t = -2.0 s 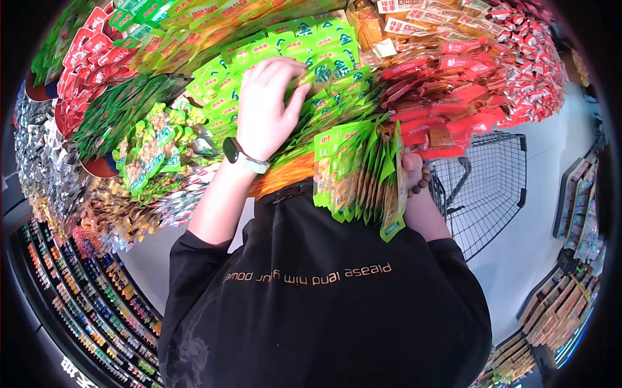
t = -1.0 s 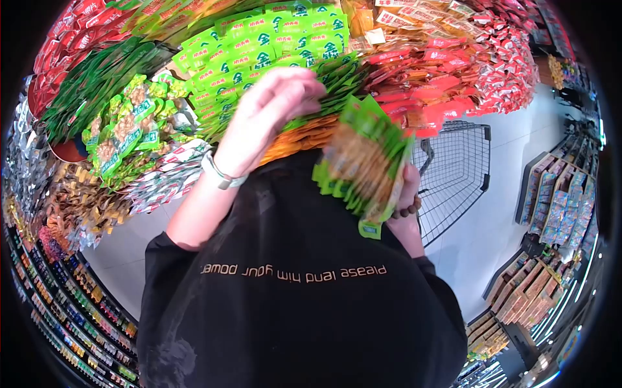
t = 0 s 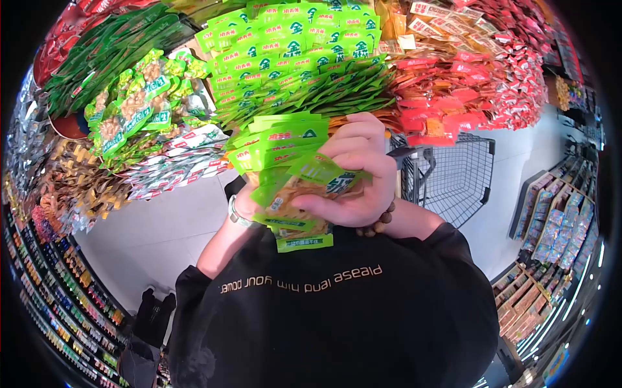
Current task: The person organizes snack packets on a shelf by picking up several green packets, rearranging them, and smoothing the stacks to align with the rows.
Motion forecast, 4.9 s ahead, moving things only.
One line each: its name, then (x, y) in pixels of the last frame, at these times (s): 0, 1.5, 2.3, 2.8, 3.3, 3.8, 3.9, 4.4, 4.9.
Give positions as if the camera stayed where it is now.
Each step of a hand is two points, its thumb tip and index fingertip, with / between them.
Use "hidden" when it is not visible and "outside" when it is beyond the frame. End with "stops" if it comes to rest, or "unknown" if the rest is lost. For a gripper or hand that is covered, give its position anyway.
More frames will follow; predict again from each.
stack of green snack packets: (282, 170) (236, 147) (236, 155) (237, 148) (225, 150) (224, 147) (223, 148) (223, 151) (225, 153)
green snack packet: (316, 184) (345, 105) (335, 106) hidden hidden hidden hidden hidden hidden
green snack packet: hidden (277, 180) (272, 184) (271, 177) (287, 168) (348, 117) (346, 112) (358, 96) (363, 105)
left hand: (291, 186)/(299, 152) (211, 135)/(254, 118) (199, 139)/(252, 113) (200, 136)/(256, 112) (190, 140)/(250, 111) (183, 151)/(243, 109) (184, 149)/(245, 109) (176, 169)/(243, 110) (179, 173)/(247, 113)
right hand: (296, 201)/(335, 157) (366, 105)/(357, 96) (350, 116)/(340, 101) (332, 121)/(335, 111) (310, 158)/(310, 130) (377, 124)/(362, 111) (372, 120)/(358, 107) (380, 103)/(371, 93) (376, 112)/(374, 104)

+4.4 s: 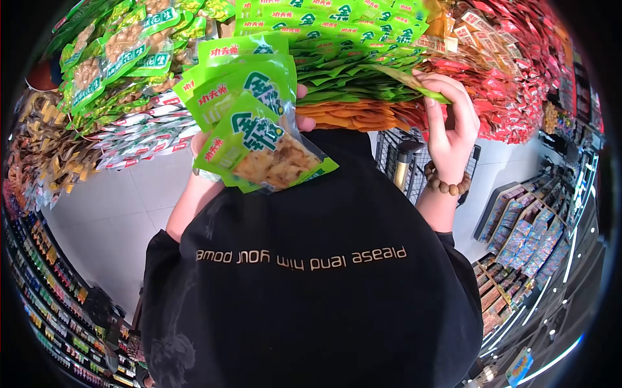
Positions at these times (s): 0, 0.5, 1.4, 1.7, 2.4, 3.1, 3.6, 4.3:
stack of green snack packets: (248, 112) (251, 114) (237, 110) (231, 110) (235, 109) (202, 115) (206, 120) (206, 124)
green snack packet: (410, 83) (408, 94) (342, 92) hidden hidden hidden hidden hidden
green snack packet: (267, 147) (267, 147) (264, 147) (258, 147) (267, 141) (374, 115) (349, 52) (364, 65)
left hand: (176, 129)/(279, 65) (181, 135)/(285, 69) (183, 110)/(264, 60) (159, 149)/(253, 62) (194, 144)/(259, 74) (159, 157)/(219, 64) (143, 161)/(222, 70) (159, 158)/(221, 67)
right hand: (430, 96)/(427, 85) (420, 104)/(422, 95) (350, 102)/(354, 86) (339, 108)/(349, 86) (324, 131)/(322, 75) (392, 130)/(398, 108) (364, 48)/(371, 16) (389, 64)/(398, 51)

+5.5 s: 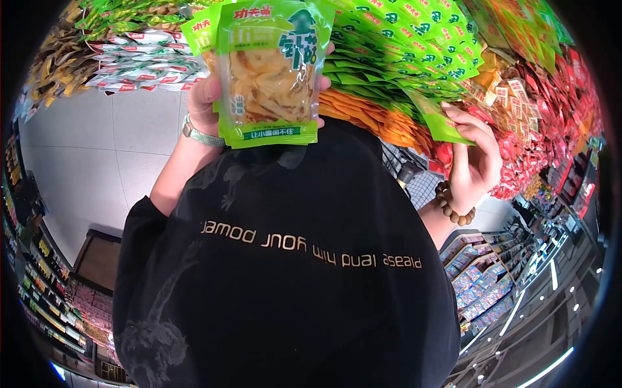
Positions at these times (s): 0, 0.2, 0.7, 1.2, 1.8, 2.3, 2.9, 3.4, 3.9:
stack of green snack packets: hidden hidden (266, 70) (264, 69) (259, 67) (239, 56) (231, 50) (274, 56) (254, 54)
green snack packet: (435, 118) (439, 119) (417, 109) (369, 95) (356, 86) hidden hidden hidden hidden
green snack packet: hidden hidden (272, 75) (270, 75) (264, 75) (241, 71) (233, 68) (303, 82) (403, 78)
right hand: (456, 131)/(462, 127) (455, 130)/(463, 127) (433, 121)/(438, 116) (391, 113)/(390, 98) (377, 106)/(369, 81) (345, 98)/(363, 90) (345, 109)/(362, 79) (334, 125)/(386, 30) (424, 87)/(442, 63)

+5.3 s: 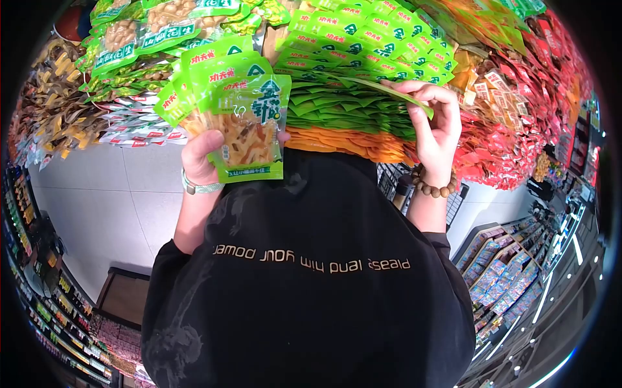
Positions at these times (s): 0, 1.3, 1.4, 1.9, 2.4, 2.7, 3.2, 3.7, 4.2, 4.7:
stack of green snack packets: (228, 107) (236, 107) (235, 108) (221, 109) (240, 108) (225, 112) (240, 89) (250, 94) (252, 97) (255, 98)
green snack packet: (381, 90) (346, 97) (341, 93) (342, 95) hidden hidden hidden hidden hidden hidden
green snack packet: (250, 129) (256, 133) (255, 133) (241, 136) (257, 138) (249, 147) (303, 138) (454, 54) (435, 30) (421, 44)
left hand: (212, 134)/(251, 84) (213, 140)/(254, 84) (213, 136)/(253, 84) (198, 143)/(236, 71) (221, 138)/(258, 84) (216, 156)/(247, 81) (245, 141)/(267, 86) (244, 142)/(284, 80) (250, 144)/(287, 80) (252, 147)/(288, 82)
right hand: (410, 106)/(418, 94) (363, 108)/(360, 92) (356, 103)/(360, 98) (346, 105)/(360, 109) (336, 108)/(349, 100) (348, 124)/(370, 90) (321, 124)/(329, 73) (479, 67)/(479, 53) (457, 41)/(451, 19) (426, 49)/(423, 36)

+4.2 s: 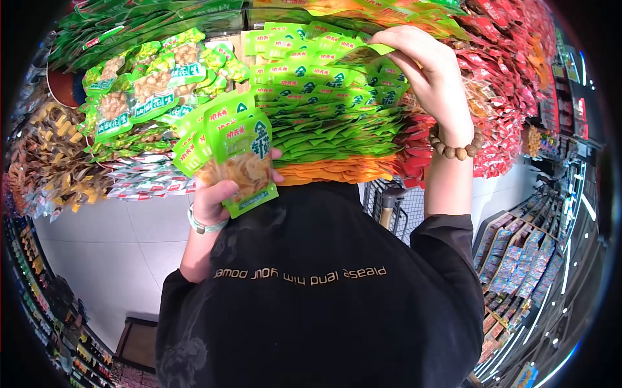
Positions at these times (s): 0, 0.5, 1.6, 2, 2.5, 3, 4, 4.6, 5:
green snack packet: (365, 53) (362, 68) hidden hidden hidden hidden hidden hidden hidden
green snack packet: (245, 163) (246, 163) (246, 168) (261, 173) (378, 55) (301, 70) hidden hidden hidden
green snack packet: hidden hidden hidden hidden (236, 163) (239, 165) (260, 177) (374, 98) (342, 89)
left hand: (230, 189)/(255, 130) (233, 190)/(256, 131) (233, 188)/(250, 129) (247, 188)/(248, 141) (229, 177)/(243, 127) (234, 179)/(247, 128) (248, 192)/(245, 143) (232, 179)/(234, 127) (230, 174)/(231, 125)
right hand: (388, 55)/(377, 38) (367, 71)/(363, 60) (355, 87)/(359, 73) (274, 183)/(275, 118) (403, 65)/(406, 44) (318, 76)/(317, 71) (265, 191)/(271, 120) (390, 107)/(397, 90) (363, 96)/(357, 82)

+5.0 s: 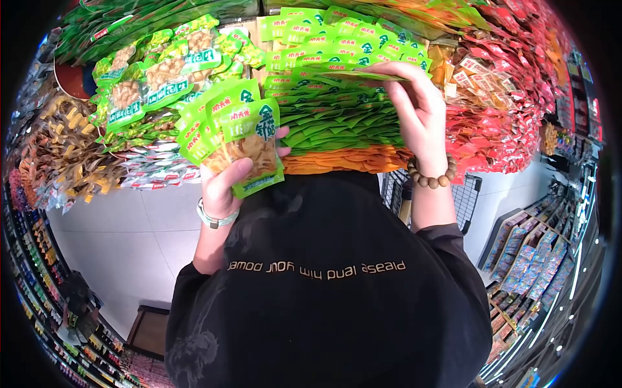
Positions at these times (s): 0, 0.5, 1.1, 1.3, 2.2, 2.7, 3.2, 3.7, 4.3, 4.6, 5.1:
stack of green snack packets: (233, 134) (236, 135) (239, 134) (240, 134) (236, 135) (234, 141) (250, 130) (255, 133) (258, 134) (261, 133) (263, 136)
green snack packet: (364, 75) (328, 70) (327, 64) (350, 61) (307, 81) (296, 93) hidden hidden hidden hidden hidden
green snack packet: (252, 147) (254, 148) (257, 147) (258, 147) (253, 149) (249, 157) (291, 153) (415, 52) (372, 28) (363, 26) (364, 42)
right hand: (387, 82)/(380, 68) (348, 81)/(341, 70) (361, 59)/(353, 46) (386, 60)/(375, 47) (316, 90)/(313, 85) (306, 102)/(308, 92) (301, 144)/(314, 83) (445, 55)/(440, 40) (398, 29)/(395, 19) (390, 29)/(387, 16) (385, 40)/(381, 28)

